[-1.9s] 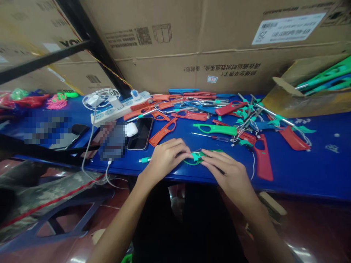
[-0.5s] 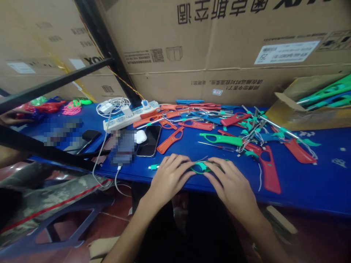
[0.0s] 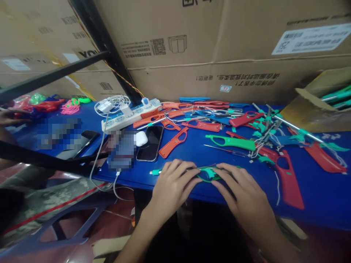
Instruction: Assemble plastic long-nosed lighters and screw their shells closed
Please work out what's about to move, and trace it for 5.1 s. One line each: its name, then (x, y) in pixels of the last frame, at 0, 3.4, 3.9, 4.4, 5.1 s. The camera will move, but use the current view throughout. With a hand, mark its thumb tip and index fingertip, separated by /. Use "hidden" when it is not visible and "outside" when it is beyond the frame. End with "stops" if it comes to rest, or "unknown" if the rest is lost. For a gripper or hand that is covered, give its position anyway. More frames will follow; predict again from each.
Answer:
green lighter body with metal tube: (207, 174) (213, 172) stops
left hand: (200, 180)/(201, 171) (191, 170)/(192, 165) (187, 162)/(187, 156) (201, 114)/(199, 117) (200, 115)/(201, 113)
right hand: (216, 183)/(213, 171) outside unknown

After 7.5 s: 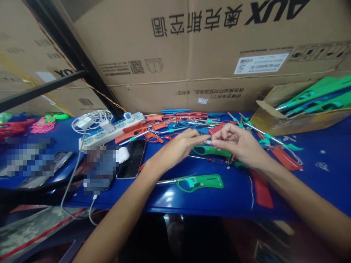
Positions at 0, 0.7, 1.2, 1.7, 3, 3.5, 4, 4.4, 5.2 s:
green lighter body with metal tube: (196, 183) (196, 183) (196, 183) (196, 183) (195, 185) (194, 184) (191, 186) stops
clear lighter gas tank: (209, 141) (208, 140) (200, 149) (194, 190) (214, 176) (211, 177) (205, 182) (202, 187) (204, 185)
left hand: (199, 142)/(216, 139) (197, 140)/(214, 137) (196, 163)/(199, 150) (183, 202)/(187, 185) (190, 176)/(188, 177) (193, 177)/(192, 179) (191, 183)/(193, 180) (189, 185)/(193, 184) (189, 185)/(194, 185)
right hand: (212, 143)/(225, 140) (211, 142)/(228, 143) (217, 166)/(211, 149) (203, 197)/(192, 187) (209, 182)/(208, 171) (208, 181)/(205, 173) (202, 185)/(198, 180) (200, 192)/(195, 186) (202, 189)/(197, 181)

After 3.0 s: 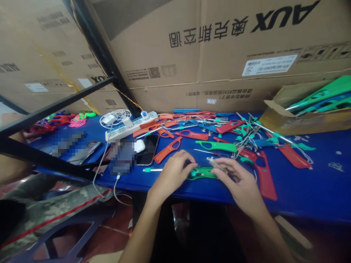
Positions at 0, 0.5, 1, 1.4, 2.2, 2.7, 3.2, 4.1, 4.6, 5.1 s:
clear lighter gas tank: (218, 165) (215, 167) (210, 171) (207, 174) (209, 172) (209, 172) (208, 172) (204, 174) stops
left hand: (197, 165)/(195, 167) (199, 167)/(199, 169) (197, 171)/(199, 168) (195, 171)/(199, 171) (196, 172)/(200, 172) (196, 172)/(200, 173) (196, 172)/(200, 174) stops
right hand: (213, 170)/(213, 162) (212, 170)/(211, 164) (207, 173)/(203, 169) (205, 178)/(201, 174) (207, 176)/(203, 170) (207, 175)/(203, 170) (206, 176)/(201, 171) stops

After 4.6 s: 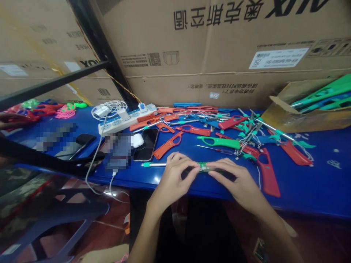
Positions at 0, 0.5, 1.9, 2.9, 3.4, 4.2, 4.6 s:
left hand: (199, 169)/(202, 170) (199, 170)/(202, 173) (199, 170)/(200, 160) (191, 176)/(191, 167) stops
right hand: (210, 172)/(205, 167) (209, 174)/(203, 168) (212, 168)/(207, 164) (214, 166)/(206, 165) (214, 165)/(206, 164) (214, 170)/(207, 163) (211, 174)/(201, 169)

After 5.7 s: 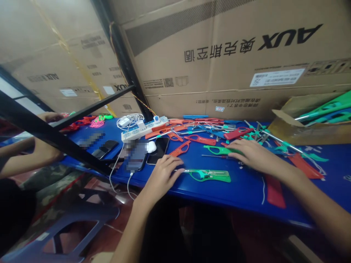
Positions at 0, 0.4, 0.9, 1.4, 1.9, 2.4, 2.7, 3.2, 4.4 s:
green lighter body with metal tube: (204, 175) (207, 175) (199, 175) (202, 176) (203, 176) (200, 177) (200, 179) (199, 183) (196, 216)
green lighter shell cover half: (224, 150) (226, 149) (203, 171) (206, 172) (205, 174) (203, 175) (202, 178) (202, 183) (194, 223)
left hand: (183, 170)/(186, 165) (189, 171)/(189, 170) (187, 175)/(188, 164) (186, 173)/(190, 168) (188, 173)/(190, 169) (189, 174)/(189, 173) (187, 175)/(187, 173) (180, 186)/(175, 167) (195, 195)/(205, 210)
right hand: (228, 154)/(224, 149) (232, 152)/(228, 147) (214, 179)/(209, 170) (217, 179)/(213, 169) (216, 179)/(213, 171) (215, 179)/(212, 173) (218, 186)/(210, 179) (225, 193)/(211, 182) (194, 151)/(187, 152)

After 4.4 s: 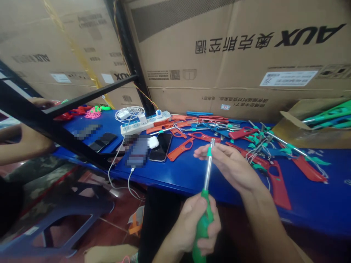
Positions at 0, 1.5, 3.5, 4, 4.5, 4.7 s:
green lighter body with metal tube: (205, 216) (184, 164) (190, 148) (192, 150) (192, 148) (199, 146)
green lighter shell cover half: (203, 223) (187, 172) (192, 154) (193, 155) (193, 155) (200, 153)
small metal nozzle cap: (212, 143) (164, 116) (186, 102) (188, 102) (190, 103) (201, 107)
left hand: (203, 194)/(213, 209) (175, 140)/(182, 144) (203, 155)/(202, 161) (204, 157)/(202, 163) (195, 150)/(196, 158) (197, 146)/(206, 161)
right hand: (206, 149)/(196, 149) (191, 194)/(195, 180) unknown

